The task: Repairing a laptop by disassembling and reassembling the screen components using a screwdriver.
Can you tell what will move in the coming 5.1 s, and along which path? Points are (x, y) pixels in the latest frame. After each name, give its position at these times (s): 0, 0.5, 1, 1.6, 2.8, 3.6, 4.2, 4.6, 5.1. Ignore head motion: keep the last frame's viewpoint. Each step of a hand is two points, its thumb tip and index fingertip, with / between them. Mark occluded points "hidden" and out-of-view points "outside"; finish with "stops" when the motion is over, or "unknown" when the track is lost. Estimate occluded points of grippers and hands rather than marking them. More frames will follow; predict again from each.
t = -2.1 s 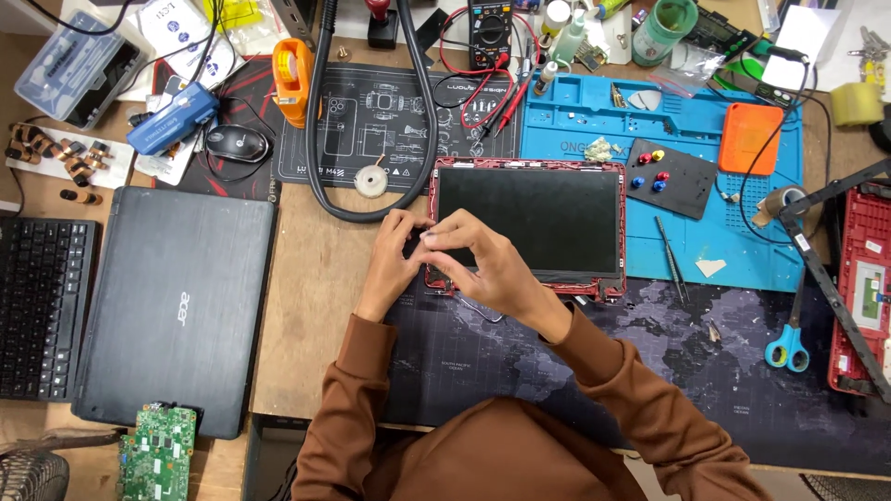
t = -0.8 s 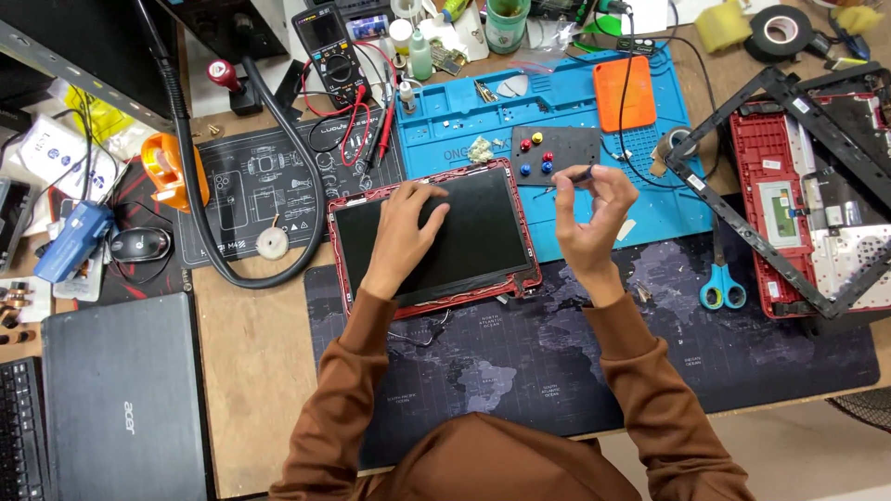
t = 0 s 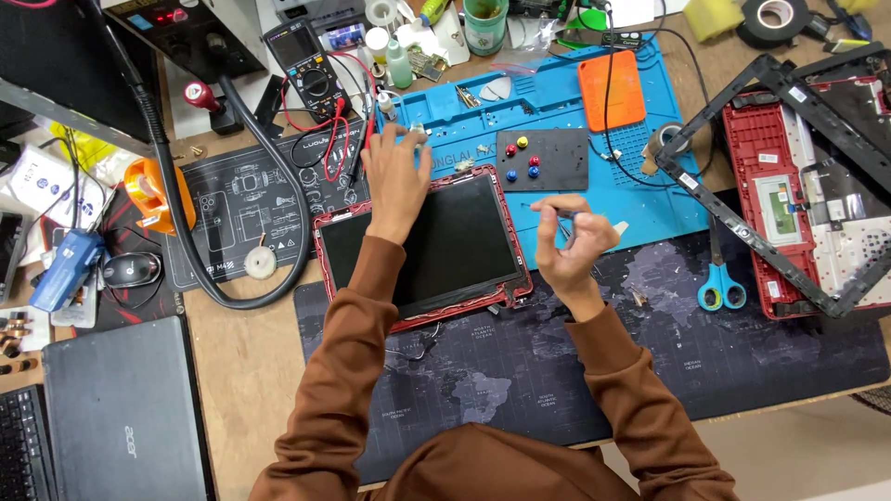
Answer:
black precision screwdriver with blue cap: (560, 213) (573, 206) (574, 203) (567, 197) (384, 277) (367, 288) (341, 310) (305, 356) (307, 371)
bunch of small whitish plastic pieces: (416, 134) hidden hidden hidden (398, 149) stops
left hand: (425, 150)/(423, 143) (456, 166)/(453, 165) (448, 137)/(450, 131) (461, 132)/(456, 134) (323, 296)/(330, 297) (313, 305)/(324, 310) (305, 304)/(312, 290) (352, 335)/(336, 298) (354, 335)/(339, 298)
right hand: (550, 210)/(576, 216) (568, 204)/(604, 206) (568, 205)/(603, 205) (572, 201)/(606, 191) (403, 274)/(450, 249) (381, 286)/(425, 260) (353, 307)/(372, 280) (316, 358)/(298, 353) (316, 382)/(302, 379)

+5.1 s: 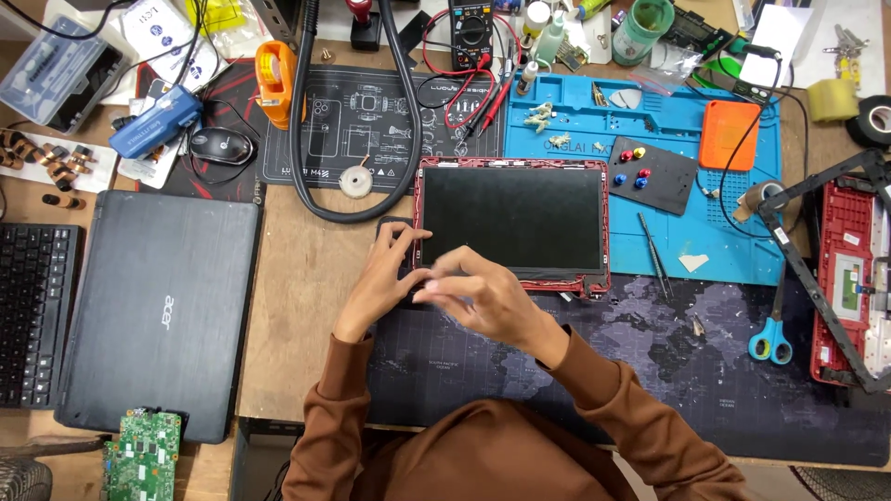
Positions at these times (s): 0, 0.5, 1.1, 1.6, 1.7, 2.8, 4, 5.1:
black precision screwdriver with blue cap: (430, 284) (430, 275) (425, 276) (416, 271) (414, 274) (417, 280) (717, 203) (765, 185)
left hand: (430, 277)/(431, 237) (429, 280)/(434, 236) (429, 284)/(438, 236) (433, 285)/(435, 237) (436, 290)/(436, 235) (432, 292)/(438, 237) (475, 246)/(463, 216) (602, 124)/(606, 120)
right hand: (429, 298)/(430, 288) (427, 289)/(427, 278) (423, 294)/(422, 285) (418, 287)/(405, 286) (417, 286)/(404, 291) (426, 293)/(417, 297) (705, 207)/(770, 201) (753, 192)/(765, 167)

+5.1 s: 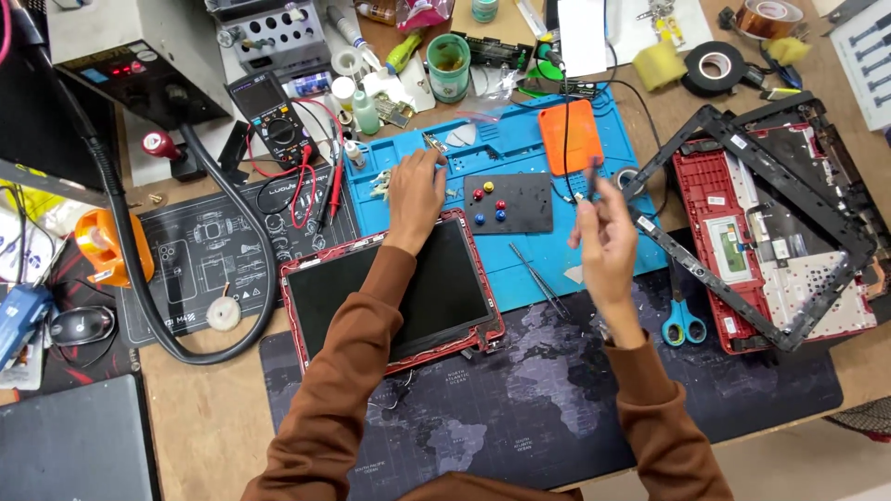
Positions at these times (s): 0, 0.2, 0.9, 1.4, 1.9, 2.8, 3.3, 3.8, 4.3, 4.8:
black precision screwdriver with blue cap: (592, 195) (567, 210) (555, 220) (556, 217) (533, 262) (458, 302) (466, 302) (552, 283) (517, 300) (514, 298)
left hand: (443, 170)/(444, 165) (443, 166)/(444, 162) (442, 165)/(444, 163) (438, 207)/(440, 204) (404, 289)/(406, 274) (371, 308)/(368, 296) (377, 309)/(377, 307) (447, 276)/(458, 265) (486, 310)/(490, 289) (487, 314)/(483, 290)
right hand: (582, 206)/(587, 177) (569, 215)/(564, 197) (556, 223)/(554, 209) (556, 223)/(555, 208) (529, 258)/(526, 249) (482, 301)/(499, 293) (488, 297)/(506, 290) (571, 282)/(599, 263) (514, 301)/(537, 287) (512, 295)/(529, 282)

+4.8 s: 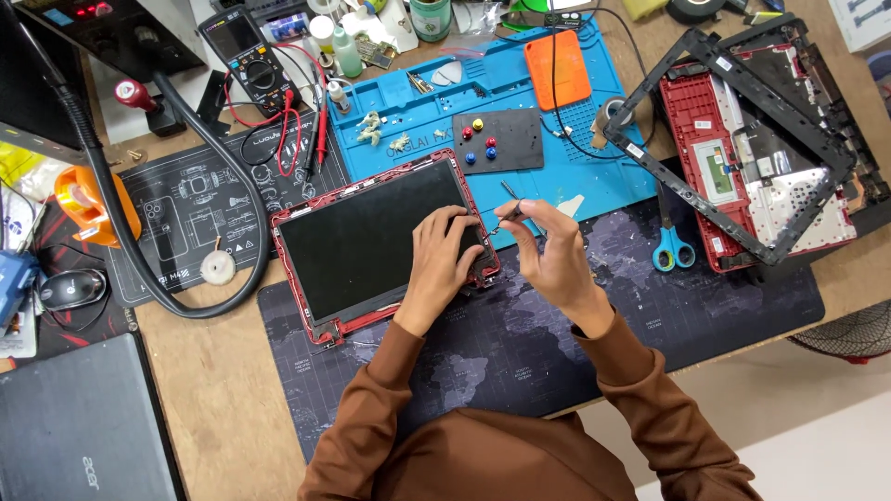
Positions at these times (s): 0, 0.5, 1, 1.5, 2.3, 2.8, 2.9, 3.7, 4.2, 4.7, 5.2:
black precision screwdriver with blue cap: (510, 218) (501, 221) (503, 220) (501, 221) (495, 221) (562, 151) (559, 161) (566, 161) (565, 161) (561, 164) (541, 175)
left hand: (483, 250)/(478, 226) (481, 248)/(483, 237) (482, 249)/(485, 239) (482, 250)/(483, 241) (483, 251)/(479, 241) (468, 199)/(467, 193) (455, 173)/(452, 167) (423, 108)/(432, 105) (431, 108)/(431, 107) (429, 130)/(425, 126) (423, 186)/(410, 182)
right hand: (508, 218)/(524, 198) (505, 219)/(513, 207) (502, 223)/(506, 218) (495, 226)/(512, 216) (487, 233)/(500, 213) (561, 154)/(550, 133) (553, 158)/(538, 139) (552, 153)/(541, 141) (551, 153)/(540, 141) (549, 155)/(538, 141) (539, 171)/(531, 156)

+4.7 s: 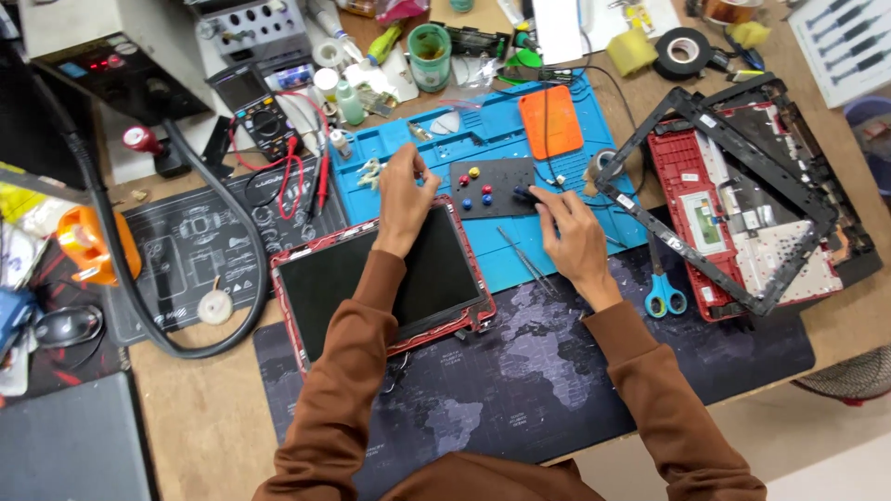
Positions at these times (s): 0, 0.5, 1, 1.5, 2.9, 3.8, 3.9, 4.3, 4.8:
black precision screwdriver with blue cap: (554, 213) (535, 227) (488, 277) (452, 274) (207, 264) (200, 262) (204, 261) (183, 270) (182, 270)
left hand: (426, 177)/(423, 174) (419, 233)/(407, 229) (398, 267)/(376, 267) (367, 275)/(346, 275) (255, 295)/(268, 287) stops
right hand: (543, 205)/(532, 191) (532, 224)/(525, 209) (503, 279)/(523, 270) (468, 266)/(494, 260) (216, 263)/(194, 244) (200, 259)/(182, 236) (196, 263)/(189, 235) (179, 273)/(162, 254) (175, 272)/(167, 258)

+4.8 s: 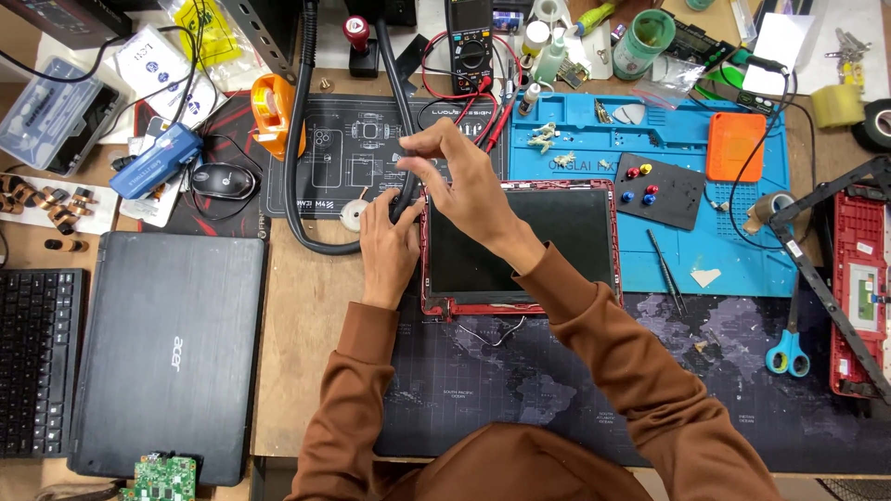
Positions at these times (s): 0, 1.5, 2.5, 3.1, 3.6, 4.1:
black precision screwdriver with blue cap: (411, 161) (410, 163) (431, 201) (675, 189) (729, 241) (746, 256)
left hand: (402, 219)/(421, 205) (403, 218)/(422, 206) (405, 221)/(421, 208) (488, 229)/(485, 203) (513, 227)/(508, 195) (489, 237)/(477, 204)
right hand: (404, 161)/(406, 145) (404, 158)/(397, 139) (424, 199)/(429, 186) (651, 188)/(664, 161) (717, 228)/(723, 215) (623, 265)/(626, 245)

